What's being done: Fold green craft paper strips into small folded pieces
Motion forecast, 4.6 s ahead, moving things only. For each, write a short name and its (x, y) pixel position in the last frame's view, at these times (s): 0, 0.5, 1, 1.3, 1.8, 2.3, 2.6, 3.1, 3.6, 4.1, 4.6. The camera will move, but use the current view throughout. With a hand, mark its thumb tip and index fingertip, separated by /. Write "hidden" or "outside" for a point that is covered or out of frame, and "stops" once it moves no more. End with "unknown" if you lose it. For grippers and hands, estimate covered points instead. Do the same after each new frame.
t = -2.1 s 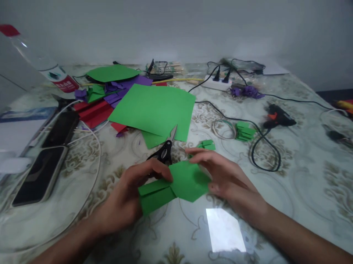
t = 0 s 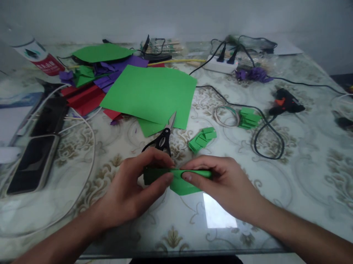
green paper strip: (179, 179) (182, 178) (181, 182) (179, 180) (179, 181) (179, 174) (181, 175) (178, 169) (181, 171) (181, 178) (182, 180)
left hand: (170, 174)/(174, 169) (177, 172)/(177, 175) (175, 172)/(175, 175) (171, 168)/(172, 172) (176, 171)/(175, 176) (174, 164)/(173, 170) (174, 167)/(173, 173) (171, 163)/(170, 170) (175, 167)/(172, 174) (174, 174)/(175, 180) (177, 175)/(179, 177)
right hand: (183, 173)/(180, 172) (184, 171)/(181, 173) (184, 170)/(180, 175) (184, 169)/(180, 173) (182, 171)/(181, 174) (185, 163)/(188, 173) (187, 163)/(187, 170) (186, 159)/(204, 172) (190, 156)/(196, 160) (185, 173)/(185, 169) (183, 175)/(182, 179)

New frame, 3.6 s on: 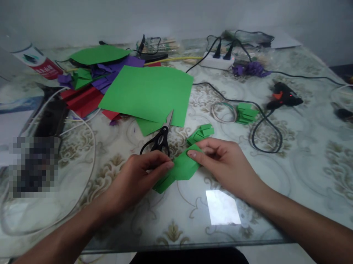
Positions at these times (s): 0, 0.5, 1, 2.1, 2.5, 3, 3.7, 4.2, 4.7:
green paper strip: (179, 168) (179, 175) (180, 176) (179, 181) (179, 182) (178, 183) (174, 183) (168, 173) (175, 192)
left hand: (173, 164)/(171, 171) (173, 171)/(174, 177) (175, 171)/(177, 174) (173, 175)/(176, 178) (174, 175)/(175, 177) (173, 172)/(173, 175) (169, 170)/(168, 175) (162, 159)/(160, 164) (172, 177)/(169, 180)
right hand: (187, 153)/(193, 156) (183, 169)/(183, 166) (181, 171)/(180, 175) (179, 175)/(179, 180) (178, 175)/(180, 182) (178, 176)/(179, 182) (178, 176)/(178, 184) (182, 166)/(183, 174) (175, 186)/(176, 174)

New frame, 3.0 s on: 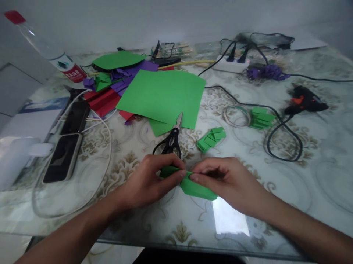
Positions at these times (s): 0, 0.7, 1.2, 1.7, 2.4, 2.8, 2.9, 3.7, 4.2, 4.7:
green paper strip: (189, 183) (186, 183) (180, 173) (186, 192) (188, 173) (187, 179) (186, 174) (190, 170) (190, 167) (190, 172)
left hand: (185, 172)/(184, 175) (181, 170)/(180, 175) (175, 159)/(172, 164) (184, 177)/(180, 180) (186, 168)/(186, 168) (188, 171)/(188, 168) (185, 167)/(184, 162) (178, 164)/(186, 164) (181, 168)/(186, 169) (186, 165)/(188, 171)
right hand: (189, 177)/(190, 183) (190, 176)/(189, 184) (194, 167)/(194, 175) (188, 186)/(188, 174) (189, 179)/(192, 168) (190, 177)/(192, 171) (190, 172)/(194, 168) (198, 163)/(195, 163) (195, 165)/(200, 161) (194, 170)/(198, 166)

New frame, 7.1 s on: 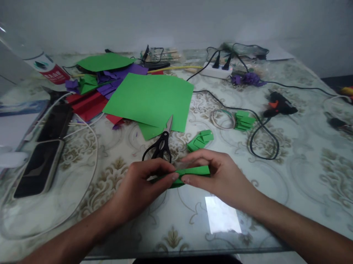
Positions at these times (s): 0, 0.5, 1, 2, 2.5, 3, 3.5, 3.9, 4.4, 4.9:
green paper strip: (181, 175) (180, 178) (179, 177) (177, 178) (179, 174) (179, 168) (178, 175) (180, 176) (182, 189) (179, 186)
left hand: (176, 174)/(176, 176) (177, 174)/(179, 178) (176, 171)/(176, 177) (166, 165)/(164, 172) (157, 157)/(155, 166) (166, 170)/(168, 154) (177, 171)/(171, 177) (179, 175)/(178, 173) (174, 171)/(177, 174) (165, 177)/(180, 181)
right hand: (181, 178)/(182, 164) (181, 174)/(182, 174) (179, 175)/(180, 172) (182, 176)/(184, 175) (184, 168)/(186, 173) (182, 167)/(186, 165) (176, 179)/(181, 175) (180, 177)/(186, 174) (187, 171)/(181, 173) (180, 174)/(181, 172)

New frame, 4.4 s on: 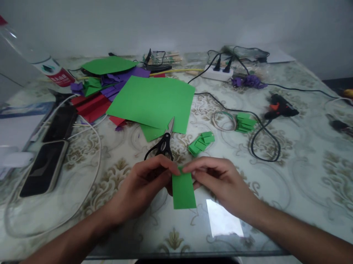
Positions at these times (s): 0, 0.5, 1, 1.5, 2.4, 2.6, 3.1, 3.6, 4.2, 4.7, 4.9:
green paper strip: (183, 189) (181, 187) (181, 182) (179, 182) (180, 181) (182, 178) (184, 181) (182, 179) stops
left hand: (175, 171)/(179, 175) (167, 178)/(182, 182) (181, 178)/(179, 175) (178, 174)/(176, 174) (172, 169)/(175, 174) (173, 174)/(176, 178) (174, 177)/(180, 172) (172, 176)/(174, 174) (173, 177)/(177, 175) (175, 175)/(179, 175) (175, 175)/(178, 170)
right hand: (188, 172)/(183, 173) (181, 175)/(182, 173) (186, 175)/(184, 176) (184, 177)/(184, 174) (182, 177)/(183, 184) (184, 174)/(181, 179) (185, 174)/(177, 176) (186, 174)/(183, 172) (188, 172)/(184, 173) (188, 174)/(184, 175) (189, 172)/(185, 172)

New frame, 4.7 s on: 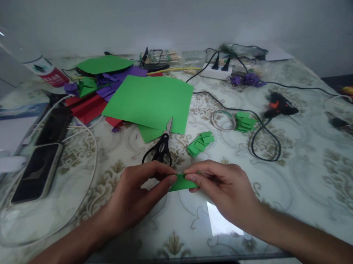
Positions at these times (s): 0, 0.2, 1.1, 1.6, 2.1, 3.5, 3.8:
green paper strip: (181, 182) (182, 181) (181, 172) (180, 182) (178, 186) (177, 182) (178, 182)
left hand: (174, 178)/(178, 178) (174, 178)/(177, 173) (172, 171)/(172, 175) (174, 177)/(177, 179) stops
right hand: (188, 176)/(183, 178) (188, 175)/(184, 175) (182, 170)/(185, 172) (181, 179)/(180, 179) (183, 176)/(183, 175) (181, 181)/(179, 172) (180, 182)/(179, 176)

